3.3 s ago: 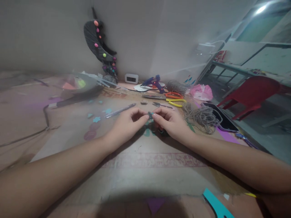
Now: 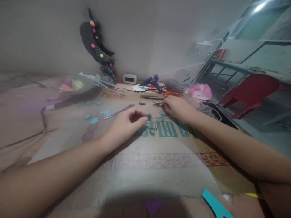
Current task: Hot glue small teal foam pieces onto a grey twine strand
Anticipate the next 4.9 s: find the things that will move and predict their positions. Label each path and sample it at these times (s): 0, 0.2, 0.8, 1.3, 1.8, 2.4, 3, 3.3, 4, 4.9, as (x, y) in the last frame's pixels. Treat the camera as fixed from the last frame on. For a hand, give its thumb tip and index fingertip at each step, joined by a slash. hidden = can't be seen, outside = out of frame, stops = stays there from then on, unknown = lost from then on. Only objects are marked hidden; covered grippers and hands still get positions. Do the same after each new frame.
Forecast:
pink thread snips: (160, 105) (162, 95) (154, 108) (152, 112) (152, 113) (152, 114) (153, 114) (156, 110) (159, 105) (158, 104)
right hand: (164, 105)/(162, 105) (166, 100)/(162, 99) (160, 109)/(151, 105) (160, 112)/(149, 108) (159, 113)/(148, 109) (159, 113)/(147, 110) (158, 114)/(148, 112) (160, 111)/(150, 108) (160, 106)/(154, 100) (153, 114)/(154, 120)

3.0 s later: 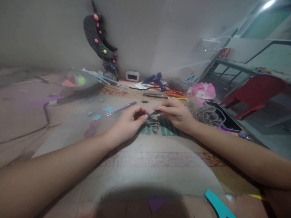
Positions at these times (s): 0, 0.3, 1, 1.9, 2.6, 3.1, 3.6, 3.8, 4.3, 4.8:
grey twine strand with teal foam piece: (150, 117) (150, 117) (152, 114) (152, 115) (152, 111) (151, 114) (152, 113) (151, 113) (150, 113) (147, 115)
pink thread snips: (157, 112) (160, 108) (162, 103) stops
blue hot glue gun: (155, 79) (155, 79) (155, 79) (155, 79) (155, 79) (155, 79) (155, 79) (159, 74) (190, 93) (172, 106)
left hand: (149, 116)/(149, 117) (149, 115)/(149, 116) (150, 113)/(148, 116) (150, 115)/(148, 117) (150, 113)/(148, 116) (150, 113)/(146, 117) (151, 114)/(146, 118) (151, 113)/(146, 118) (149, 112)/(144, 116) (146, 111)/(143, 111)
right hand: (162, 112)/(151, 110) (163, 109)/(153, 106) (163, 104)/(157, 98) (156, 112)/(158, 119) (159, 111)/(160, 117) (167, 95)/(166, 87) (155, 86)/(157, 84) (159, 80)/(160, 80) (176, 102)/(173, 104) (164, 120)/(154, 118)

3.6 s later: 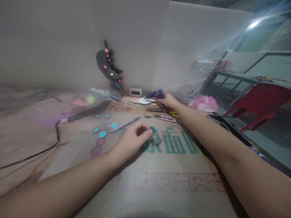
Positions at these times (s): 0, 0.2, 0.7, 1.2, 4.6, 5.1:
blue hot glue gun: (156, 95) (160, 90) (189, 114) (173, 129) (181, 135) (181, 135)
left hand: (154, 131)/(150, 135) (154, 130)/(149, 135) (152, 129)/(148, 133) (150, 128)/(147, 128) (150, 131)/(147, 133) (149, 131)/(147, 133)
right hand: (156, 101)/(159, 98) (160, 95)/(162, 95) (177, 119)/(175, 120) (167, 139)/(157, 135) (172, 141)/(175, 140) unknown

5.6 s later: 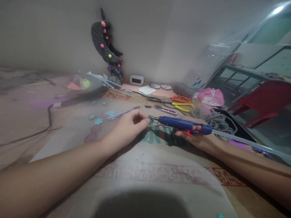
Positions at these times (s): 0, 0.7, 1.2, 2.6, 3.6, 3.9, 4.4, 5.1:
blue hot glue gun: (185, 127) (208, 91) (159, 74) (160, 83) stops
left hand: (149, 120)/(146, 123) (151, 116)/(146, 120) (152, 117)/(148, 121) (152, 117)/(148, 121) (152, 120)/(150, 122) (154, 122)/(151, 123) (153, 120)/(152, 122) (150, 114)/(152, 117)
right hand: (174, 133)/(176, 132) (191, 97)/(179, 110) (157, 81)/(158, 81) (155, 115)/(154, 119) (153, 117)/(153, 119) (153, 118)/(157, 119) (152, 120)/(155, 121) (155, 117)/(157, 120)

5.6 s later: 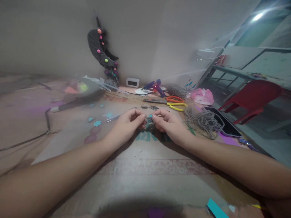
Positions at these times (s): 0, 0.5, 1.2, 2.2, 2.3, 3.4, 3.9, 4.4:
right hand: (151, 116)/(153, 119) (151, 118)/(152, 113) (152, 119)/(154, 126) (153, 121)/(153, 115) (153, 119)/(153, 115) (154, 115)/(159, 125) (150, 116)/(153, 121) (151, 119)/(152, 123)

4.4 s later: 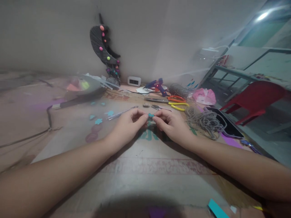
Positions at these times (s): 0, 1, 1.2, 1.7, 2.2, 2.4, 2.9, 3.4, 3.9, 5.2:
blue hot glue gun: (156, 85) (156, 85) (156, 85) (156, 85) (155, 84) (160, 76) (182, 98) (178, 120) stops
right hand: (152, 118)/(153, 122) (156, 117)/(155, 122) (157, 118)/(155, 121) (170, 93)/(169, 89) (156, 92)/(158, 90) (159, 85)/(161, 85) (171, 108)/(171, 110) (167, 126)/(172, 126) (167, 126)/(173, 125) (167, 126)/(175, 126)

